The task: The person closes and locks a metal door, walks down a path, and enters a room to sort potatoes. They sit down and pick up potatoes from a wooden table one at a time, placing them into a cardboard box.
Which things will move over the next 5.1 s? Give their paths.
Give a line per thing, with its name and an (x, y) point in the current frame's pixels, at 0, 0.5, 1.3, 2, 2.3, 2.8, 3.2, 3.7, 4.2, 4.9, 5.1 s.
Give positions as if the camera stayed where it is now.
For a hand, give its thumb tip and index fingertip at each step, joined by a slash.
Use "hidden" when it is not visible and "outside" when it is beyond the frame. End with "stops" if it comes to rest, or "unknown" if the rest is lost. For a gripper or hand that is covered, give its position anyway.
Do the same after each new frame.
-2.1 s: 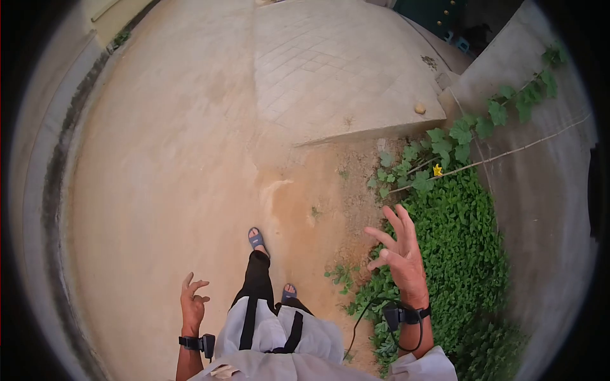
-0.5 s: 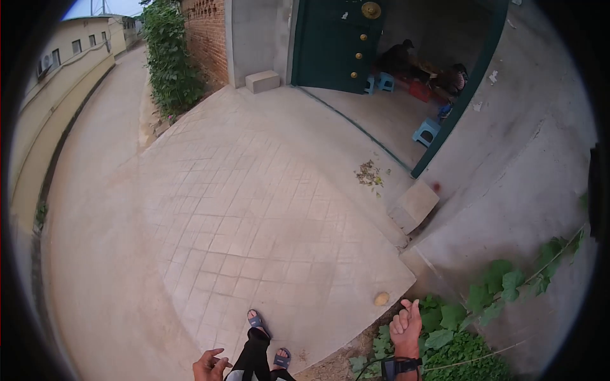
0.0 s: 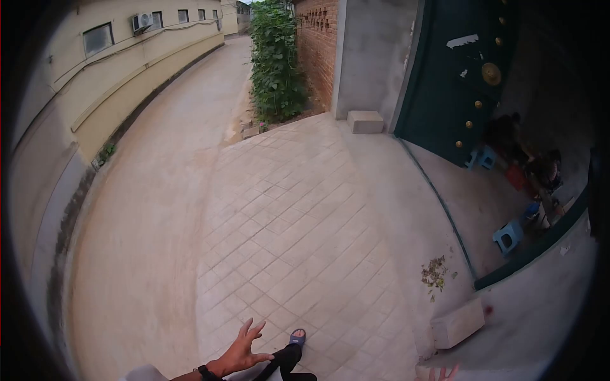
left hand: (274, 361)/(264, 323) (380, 295)/(385, 260) (464, 182)/(460, 183) (476, 137)/(470, 123) (481, 133)/(487, 136) (510, 138)/(512, 139) (515, 136)/(515, 138) (525, 137)/(525, 137) (538, 145)/(539, 145) (539, 143)/(537, 141) (544, 147)/(542, 145)
right hand: (452, 376)/(453, 363) (454, 309)/(482, 294) (502, 277)/(498, 286) (526, 185)/(536, 199) (528, 208)/(533, 214) (547, 207)/(545, 210) (548, 192)/(546, 195) (532, 200)/(537, 209) (544, 187)/(547, 192) (551, 163)/(550, 163) (553, 159)/(554, 164)

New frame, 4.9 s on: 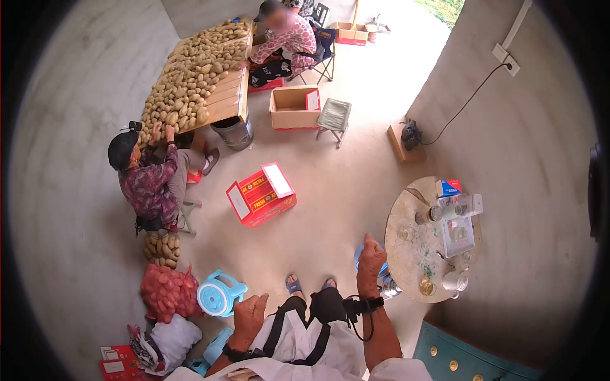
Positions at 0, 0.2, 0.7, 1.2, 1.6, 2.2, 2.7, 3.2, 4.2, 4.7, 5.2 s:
open cardboard box with red flap: (295, 107) (295, 107) (295, 107) (295, 107) (295, 107) (295, 107) (295, 107) (296, 107) (282, 114) (281, 110) (271, 110)
left hand: (268, 299)/(259, 309) (290, 250)/(269, 224) (264, 183)/(272, 181) (257, 122)/(262, 124) (243, 107)/(247, 113) (232, 99)/(234, 103) (280, 74)/(282, 79) (268, 82)/(268, 83) (245, 88)/(241, 86) (279, 113)/(274, 119) (267, 119)/(263, 121)
right hand: (368, 235)/(368, 254) (358, 179)/(369, 173) (354, 103)/(349, 105) (323, 68)/(319, 69) (303, 43)/(301, 48) (283, 30)/(284, 33) (279, 50)/(278, 54) (304, 90)/(303, 86) (287, 97)/(291, 95) (291, 95)/(294, 96) (285, 93)/(284, 95)

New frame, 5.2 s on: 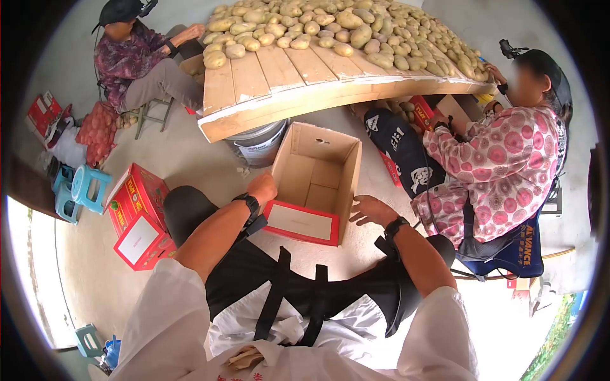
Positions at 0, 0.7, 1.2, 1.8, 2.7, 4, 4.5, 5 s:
oval yellow potato: (343, 49) (343, 49) (343, 49) (343, 49) (370, 77) (298, 167) stops
left hand: (269, 185)/(267, 177) (307, 152)/(307, 147) (270, 55)/(275, 51) (255, 52)/(265, 54) (262, 53)/(273, 57) (281, 56)/(288, 56) (279, 47)/(290, 55) (307, 20)/(303, 15)
right hand: (352, 204)/(351, 202) (392, 96)/(378, 94) (377, 58)/(370, 59) (344, 56)/(349, 38) (365, 52)/(357, 55) (384, 64)/(374, 58) (381, 65)/(368, 70) (401, 65)/(387, 59)

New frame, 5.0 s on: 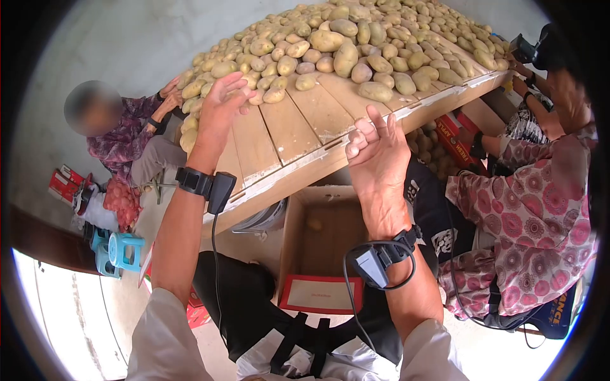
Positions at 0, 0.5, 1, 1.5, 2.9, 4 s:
small yellow potato: (274, 95) (273, 96) (275, 94) (279, 109) hidden (313, 262)
left hand: (245, 89)/(242, 77) (269, 105)/(265, 89) (278, 102)/(278, 88) (282, 120)/(282, 108) (331, 250)/(334, 243) (220, 156)/(228, 150)
right hand: (395, 116)/(372, 111) (378, 117)/(358, 115) (425, 114)/(403, 110) (399, 116)/(401, 151) (411, 112)/(397, 109) (371, 114)/(380, 95)

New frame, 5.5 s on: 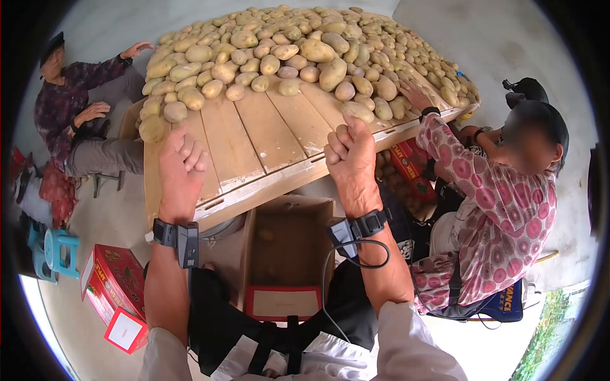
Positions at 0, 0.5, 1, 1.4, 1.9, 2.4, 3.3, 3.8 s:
long pale potato: (357, 111) (357, 111) (349, 108) (308, 133) (315, 193) (296, 216) hidden hidden
left hand: (182, 126)/(185, 132) (276, 176)/(283, 175) (259, 166)/(266, 164) (268, 167)/(272, 166) (226, 131)/(240, 129) (254, 155)/(262, 161) (248, 155)/(251, 159) (227, 105)/(234, 110)
right hand: (350, 112)/(356, 134) (381, 121)/(377, 135) (353, 112)/(353, 100) (307, 138)/(316, 122) (320, 175)/(308, 175) (291, 223)/(293, 208) (383, 105)/(363, 104) (391, 125)/(387, 154)

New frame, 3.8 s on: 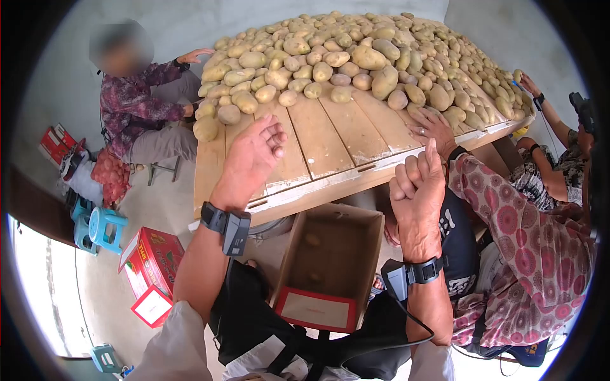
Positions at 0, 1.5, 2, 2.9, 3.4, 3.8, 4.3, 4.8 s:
small round potato: (288, 98) (334, 185) (332, 247) hidden hidden hidden hidden hidden
oval tan potato: (341, 94) (341, 94) (341, 94) (341, 94) (341, 94) (328, 93) (312, 114) (336, 220)
left hand: (267, 116)/(274, 121) (344, 177)/(351, 172) (330, 247)/(334, 246) (306, 174)/(312, 170) (268, 153)/(273, 150) (264, 148)/(270, 145) (265, 156)/(272, 153) (264, 162)/(273, 159)
right hand: (434, 141)/(428, 174) (429, 151)/(422, 152) (423, 152)/(415, 155) (410, 126)/(401, 128) (339, 89)/(348, 81) (330, 100)/(337, 84) (322, 109)/(316, 103) (349, 195)/(345, 195)

